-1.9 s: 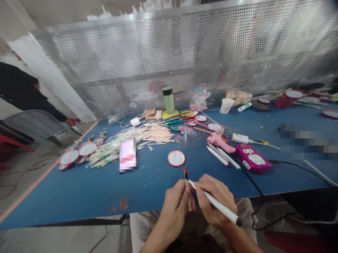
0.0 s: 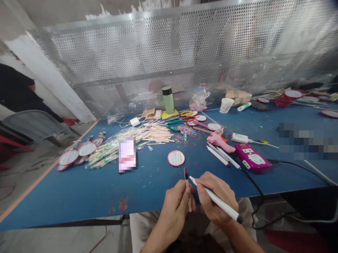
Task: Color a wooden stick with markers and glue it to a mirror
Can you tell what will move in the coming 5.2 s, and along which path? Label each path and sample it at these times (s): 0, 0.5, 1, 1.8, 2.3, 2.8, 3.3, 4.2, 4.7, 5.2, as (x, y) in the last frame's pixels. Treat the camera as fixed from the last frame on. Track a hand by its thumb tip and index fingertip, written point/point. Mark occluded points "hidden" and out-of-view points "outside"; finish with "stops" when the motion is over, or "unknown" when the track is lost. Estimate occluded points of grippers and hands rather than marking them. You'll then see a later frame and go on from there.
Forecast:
white marker with black end: (215, 199) (213, 199) (213, 199) (213, 200) (214, 200) (215, 203) (213, 201) (237, 188) (214, 159) (212, 158)
left hand: (193, 185)/(194, 201) (192, 185)/(194, 200) (193, 185)/(194, 203) (192, 185)/(193, 201) (192, 186)/(193, 202) (192, 185)/(192, 201) (192, 185)/(192, 202) (191, 185)/(192, 194) stops
right hand: (201, 183)/(194, 185) (199, 183)/(193, 186) (199, 182)/(192, 185) (199, 184)/(194, 186) (200, 183)/(194, 185) (201, 188)/(195, 190) (198, 186)/(192, 189) (235, 186)/(214, 175) (212, 160)/(198, 148) (225, 148)/(225, 151)

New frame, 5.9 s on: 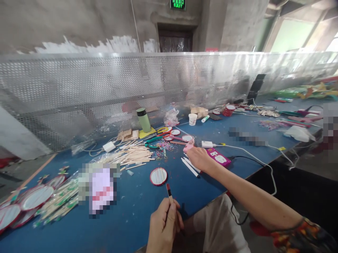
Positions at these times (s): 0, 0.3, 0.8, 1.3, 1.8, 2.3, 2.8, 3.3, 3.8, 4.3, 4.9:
light gray marker: (192, 165) (192, 165) (207, 192) (199, 192) (194, 203) (193, 202) (193, 203) (194, 207) (192, 178) (191, 177) (189, 186)
right hand: (191, 154)/(188, 156) (191, 155)/(188, 154) (202, 180)/(196, 185) (188, 188)/(182, 190) (183, 195)/(180, 201) (182, 195)/(177, 200) (182, 195)/(177, 200) (183, 197)/(177, 199) (187, 173)/(184, 174) (187, 173)/(183, 172) (186, 175)/(188, 178)

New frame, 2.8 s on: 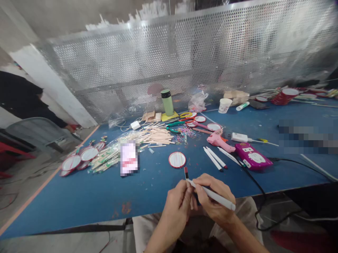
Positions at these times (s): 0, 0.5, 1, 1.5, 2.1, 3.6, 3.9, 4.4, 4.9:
light gray marker: (212, 194) (212, 198) (212, 169) (211, 168) (207, 175) (213, 194) stops
left hand: (193, 185)/(192, 200) (194, 184)/(194, 199) (192, 184)/(195, 193) (192, 184)/(194, 194) (191, 185)/(195, 194) (194, 185)/(194, 201) stops
right hand: (199, 182)/(194, 186) (200, 185)/(194, 185) (207, 162)/(203, 163) (206, 162)/(203, 160) (205, 164)/(208, 167) (198, 183)/(193, 185) stops

